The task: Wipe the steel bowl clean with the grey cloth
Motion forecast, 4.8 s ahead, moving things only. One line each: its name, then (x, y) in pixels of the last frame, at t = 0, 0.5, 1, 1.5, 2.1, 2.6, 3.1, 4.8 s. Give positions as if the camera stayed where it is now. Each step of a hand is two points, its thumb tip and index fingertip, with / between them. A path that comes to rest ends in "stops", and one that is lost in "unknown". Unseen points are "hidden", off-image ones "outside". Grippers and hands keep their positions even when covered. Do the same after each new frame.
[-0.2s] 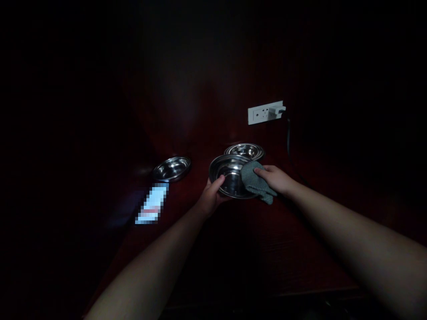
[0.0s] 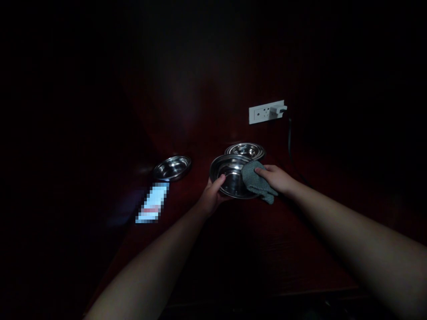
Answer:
steel bowl: (236, 177) (236, 177) (237, 177) (236, 177) (236, 178) (237, 179) (244, 187) (238, 179)

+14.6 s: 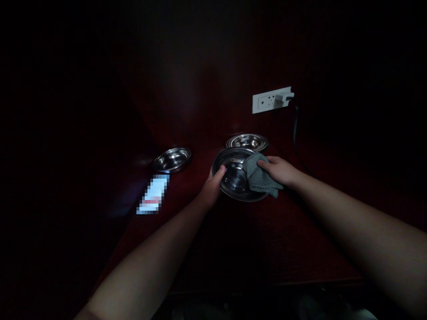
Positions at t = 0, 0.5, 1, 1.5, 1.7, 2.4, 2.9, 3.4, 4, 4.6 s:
steel bowl: (241, 175) (241, 173) (240, 173) (243, 176) (244, 178) (248, 182) stops
left hand: (224, 165)/(225, 160) (225, 167)/(223, 158) (226, 167)/(224, 160) (225, 166)/(228, 162) (225, 166)/(230, 163) (226, 166)/(235, 166) stops

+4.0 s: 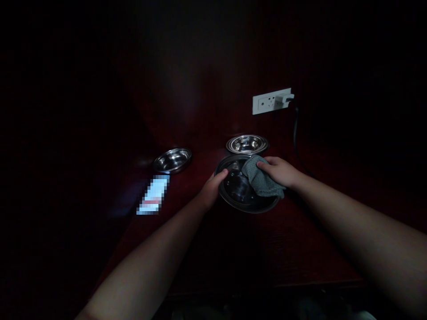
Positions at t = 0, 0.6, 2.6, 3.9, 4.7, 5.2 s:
steel bowl: (248, 183) (248, 183) (248, 179) (247, 163) (254, 167) (250, 166)
grey cloth: (264, 177) (264, 177) (266, 166) (287, 167) (295, 160) hidden
left hand: (229, 169)/(235, 165) (229, 169)/(235, 165) (221, 169)/(229, 173) (227, 169)/(212, 155) (234, 188)/(232, 165) (229, 173)/(229, 165)
right hand: (256, 164)/(254, 170) (256, 163)/(254, 169) (266, 150)/(264, 155) (272, 141)/(263, 141) (277, 134)/(264, 150) unknown

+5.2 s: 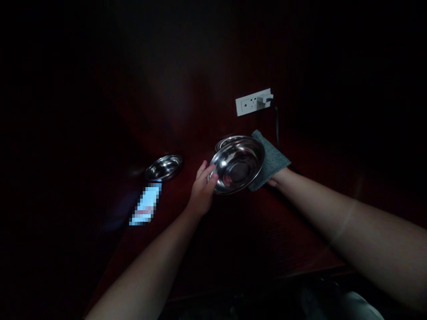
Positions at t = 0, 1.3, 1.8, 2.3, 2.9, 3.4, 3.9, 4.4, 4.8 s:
steel bowl: (237, 165) (241, 169) (235, 166) (239, 169) (240, 164) (225, 175) (214, 180) (217, 180) (220, 176)
grey cloth: hidden (276, 162) (266, 163) (260, 154) (251, 141) (229, 154) (205, 174) (208, 176) (223, 167)
left hand: (217, 174)/(218, 166) (229, 199)/(230, 196) (234, 202)/(231, 200) (247, 206)/(247, 198) (228, 189)/(236, 200) (198, 167)/(220, 178) (192, 170)/(208, 166) (196, 172)/(209, 166) (197, 173)/(209, 166)

